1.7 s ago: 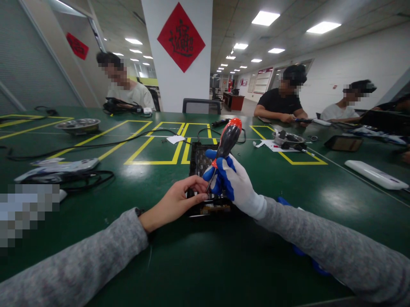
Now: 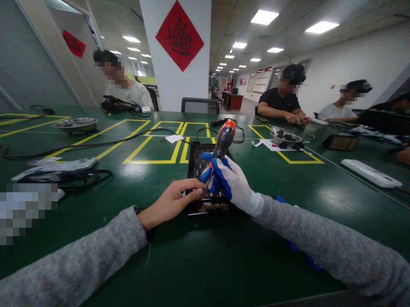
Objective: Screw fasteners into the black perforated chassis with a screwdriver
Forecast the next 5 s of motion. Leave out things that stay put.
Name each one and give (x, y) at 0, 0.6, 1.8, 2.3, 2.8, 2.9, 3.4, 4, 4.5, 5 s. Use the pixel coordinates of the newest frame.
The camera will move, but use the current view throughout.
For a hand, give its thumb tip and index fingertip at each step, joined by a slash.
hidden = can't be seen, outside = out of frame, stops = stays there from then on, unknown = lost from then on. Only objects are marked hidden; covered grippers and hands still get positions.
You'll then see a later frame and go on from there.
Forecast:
left hand: (204, 192)/(209, 193) (192, 181)/(198, 173) (191, 182)/(197, 171) (188, 180)/(194, 168) (192, 165)/(194, 157) (191, 166)/(195, 158) (191, 167)/(196, 163) (192, 167)/(197, 165) (197, 166)/(198, 163) (216, 184)/(214, 184)
right hand: (216, 159)/(205, 157) (226, 153)/(220, 155) (237, 165)/(231, 156) (241, 159)/(233, 149) (214, 173)/(214, 168) (209, 182)/(211, 179) (211, 178)/(214, 180) (222, 193)/(219, 193) (223, 177)/(219, 178) (222, 181)/(218, 177)

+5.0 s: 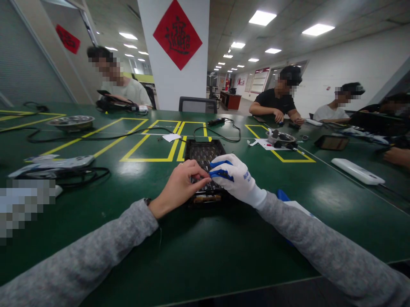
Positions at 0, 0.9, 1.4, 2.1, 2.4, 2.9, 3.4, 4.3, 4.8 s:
red and black screwdriver: (233, 162) (233, 162) (233, 162) (233, 162) (233, 162) (237, 163) (239, 164) (237, 142) (245, 147)
left hand: (210, 180)/(209, 180) (209, 180)/(208, 181) (208, 176)/(211, 182) (210, 178)/(212, 187) (211, 176)/(212, 188) (212, 177)/(215, 188) (211, 176)/(214, 186) (202, 161)/(205, 144) (212, 164)/(204, 166)
right hand: (215, 177)/(212, 173) (215, 179)/(212, 176) (217, 186)/(215, 185) (215, 188)/(213, 185) (216, 183)/(214, 178) (235, 166)/(232, 164) (237, 172)/(237, 168) (253, 144)/(246, 136) (263, 136)/(254, 133)

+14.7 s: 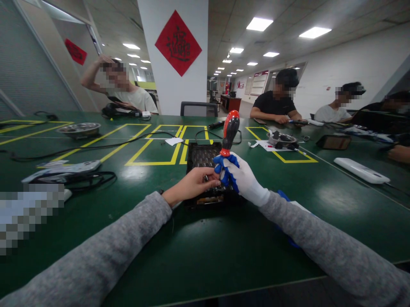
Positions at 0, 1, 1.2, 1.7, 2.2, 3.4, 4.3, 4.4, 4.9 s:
red and black screwdriver: (226, 147) (227, 148) (225, 147) (227, 148) (224, 149) (229, 148) (231, 157) (230, 157) (225, 158)
left hand: (221, 185)/(220, 185) (221, 185)/(218, 185) (219, 184)/(220, 186) (221, 185)/(219, 186) (221, 186)/(220, 185) (220, 184)/(218, 186) (205, 161)/(202, 171) (206, 162)/(203, 172) (210, 168)/(209, 174)

